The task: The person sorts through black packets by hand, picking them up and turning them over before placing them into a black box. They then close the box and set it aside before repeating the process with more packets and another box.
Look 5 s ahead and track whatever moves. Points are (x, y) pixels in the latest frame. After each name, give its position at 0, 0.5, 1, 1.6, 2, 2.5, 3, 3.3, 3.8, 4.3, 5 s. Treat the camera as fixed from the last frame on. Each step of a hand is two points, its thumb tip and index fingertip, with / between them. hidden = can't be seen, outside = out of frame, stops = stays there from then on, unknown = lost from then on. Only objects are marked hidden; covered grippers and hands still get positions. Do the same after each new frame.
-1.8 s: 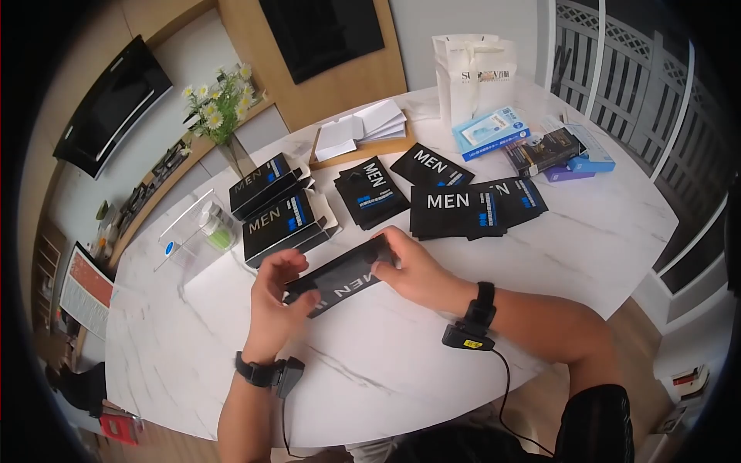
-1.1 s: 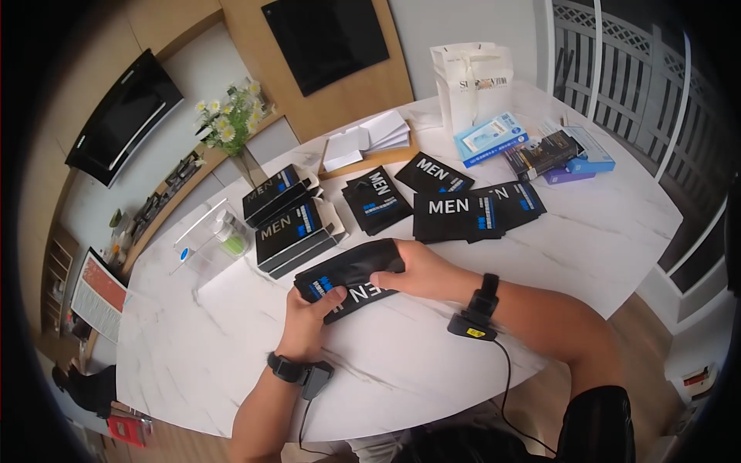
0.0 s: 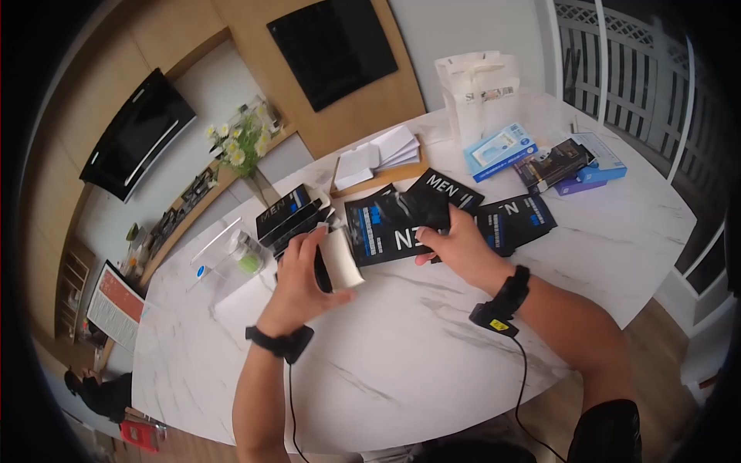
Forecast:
stack of black MEN packets: (397, 226) (382, 253) (395, 354) (359, 336) (386, 344) (399, 318) (416, 284) (397, 270) (393, 283) (402, 310) hidden
black MEN box: (313, 266) (306, 305) (313, 321) (313, 321) (313, 321) (313, 321) (315, 326) (312, 316) (307, 315) (333, 322) (343, 311)
left hand: (350, 297)/(324, 229) (354, 330)/(323, 261) (391, 372)/(372, 292) (321, 353)/(302, 318) (372, 361)/(363, 345) (325, 345)/(319, 322) (365, 349)/(343, 292) (353, 337)/(325, 262) (358, 335)/(315, 260) (365, 342)/(318, 274) (327, 346)/(317, 315)
right hand: (420, 232)/(414, 214) (402, 253)/(396, 238) (420, 341)/(396, 329) (400, 335)/(378, 320) (418, 333)/(394, 301) (430, 317)/(421, 301) (439, 289)/(437, 266) (424, 278)/(417, 262) (418, 289)/(418, 264) (416, 314)/(409, 299) (378, 314)/(369, 273)

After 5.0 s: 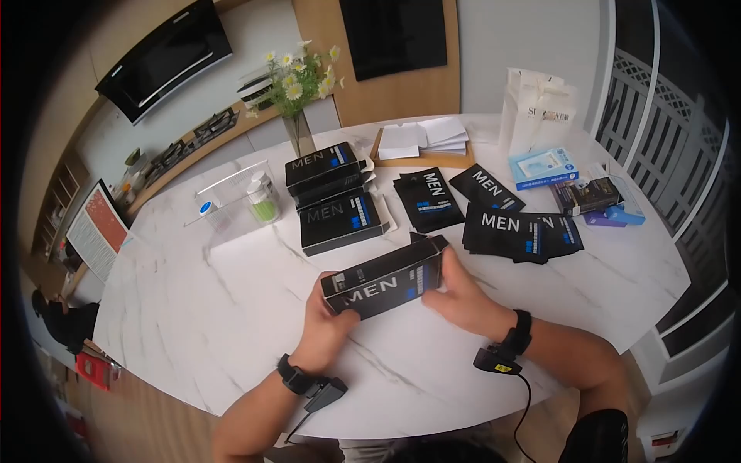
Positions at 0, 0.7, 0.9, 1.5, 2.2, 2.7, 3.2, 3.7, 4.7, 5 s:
black MEN box: (382, 281) (377, 266) (397, 248) (391, 244) (389, 242) (387, 243) (391, 242) stops
left hand: (352, 317)/(349, 280) (347, 303)/(346, 263) (357, 290)/(345, 254) (385, 256)/(349, 198) (365, 246)/(358, 211) (360, 248)/(356, 217) (354, 241)/(357, 217) (356, 226)/(367, 204) (364, 251)/(370, 217) (360, 247)/(368, 214)
right hand: (423, 291)/(421, 247) (418, 278)/(419, 241) (423, 264)/(434, 226) (426, 252)/(430, 210) (426, 248)/(432, 234) (428, 235)/(420, 215) (425, 243)/(425, 207) (427, 238)/(429, 204) (435, 234)/(430, 216) (438, 234)/(429, 217)

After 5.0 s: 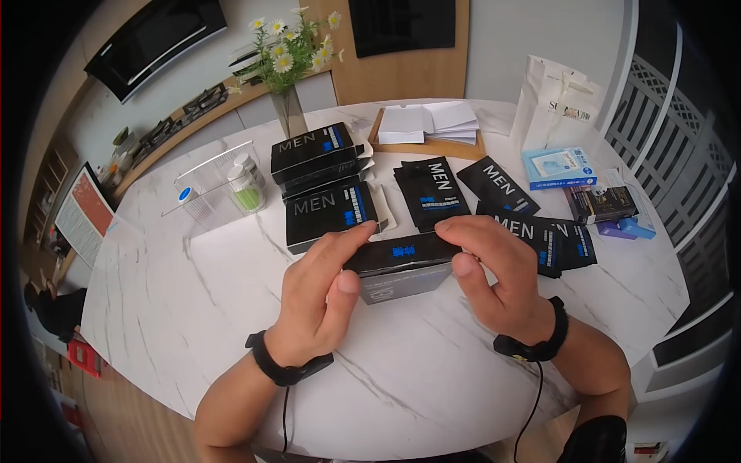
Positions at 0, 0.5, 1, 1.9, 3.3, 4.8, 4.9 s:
black MEN box: (402, 267) (395, 266) (421, 240) (256, 273) (239, 234) stops
stack of black MEN packets: (431, 191) (431, 191) (431, 191) (431, 191) (431, 191) (396, 215) (374, 282)
left hand: (355, 271)/(367, 224) (345, 264)/(367, 224) (386, 298)/(348, 216) (279, 297)/(294, 288) (288, 261)/(274, 214) (350, 268)/(290, 196) (371, 284)/(332, 218)
right hand: (455, 255)/(446, 233) (441, 270)/(435, 240) (445, 244)/(474, 212) (436, 295)/(431, 288) (435, 295)/(432, 289) (442, 230)/(441, 199) (438, 276)/(425, 247)

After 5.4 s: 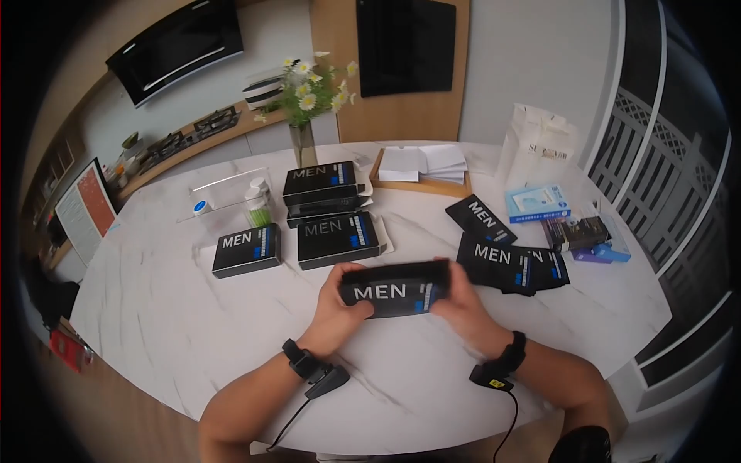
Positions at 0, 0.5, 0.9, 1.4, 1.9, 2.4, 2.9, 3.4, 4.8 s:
stack of black MEN packets: (394, 291) (397, 291) (398, 299) (408, 301) (405, 293) (407, 310) (403, 300) (404, 297) (404, 308)
left hand: (370, 306)/(367, 272) (372, 307)/(365, 279) (374, 309)/(365, 285) (385, 306)/(383, 288) (399, 324)/(392, 288) (387, 314)/(387, 296) (378, 308)/(376, 288) (384, 303)/(381, 289) (404, 311)/(419, 304)
right hand: (430, 304)/(434, 260) (433, 302)/(432, 269) (432, 308)/(433, 276) (429, 311)/(427, 268) (414, 316)/(412, 287) (444, 314)/(434, 302) (435, 308)/(432, 284) (432, 307)/(431, 286) (418, 305)/(415, 296)

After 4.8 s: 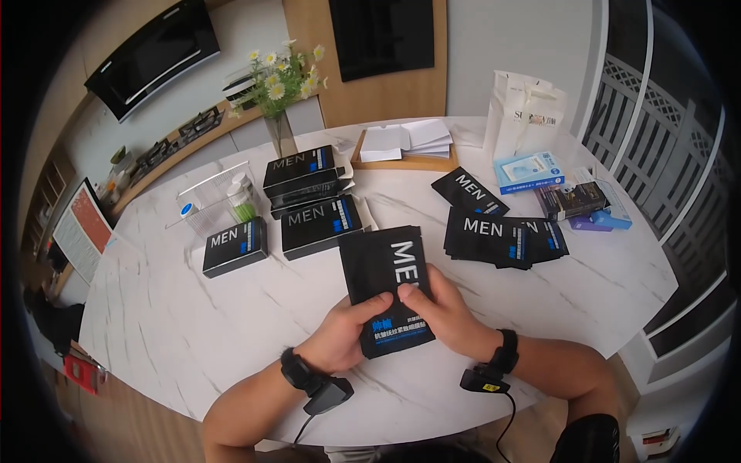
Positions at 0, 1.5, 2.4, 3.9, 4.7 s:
stack of black MEN packets: (388, 291) (393, 278) (390, 271) (394, 278) (401, 263)
left hand: (386, 294)/(404, 286) (369, 275)/(381, 267) (360, 273)/(373, 265) (371, 281)/(379, 271) (343, 262)/(381, 259)
right hand: (401, 286)/(399, 277) (434, 259)/(433, 272) (451, 239)/(445, 235) (428, 266)/(421, 257) (444, 248)/(426, 244)

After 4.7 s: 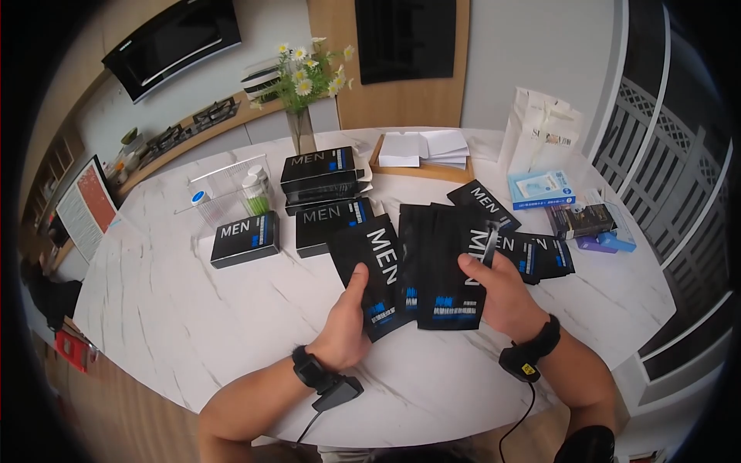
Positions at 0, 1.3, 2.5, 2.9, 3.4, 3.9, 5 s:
stack of black MEN packets: (419, 270) (396, 275) (440, 274) (447, 270) (447, 271) (459, 261) (454, 293)
black MEN box: (333, 223) (333, 223) (336, 225) (342, 267) (328, 284) (357, 279) (387, 283)
left hand: (361, 264)/(397, 264) (375, 293)/(369, 264) (363, 228)/(358, 206) (377, 272)/(374, 256) (375, 313)/(366, 250) (395, 315)/(396, 226) (350, 289)/(338, 237)
right hand: (463, 258)/(445, 252) (429, 295)/(426, 253) (463, 283)/(463, 262) (467, 279)/(467, 258) (468, 280)/(471, 257) (484, 274)/(486, 249) (453, 297)/(451, 275)

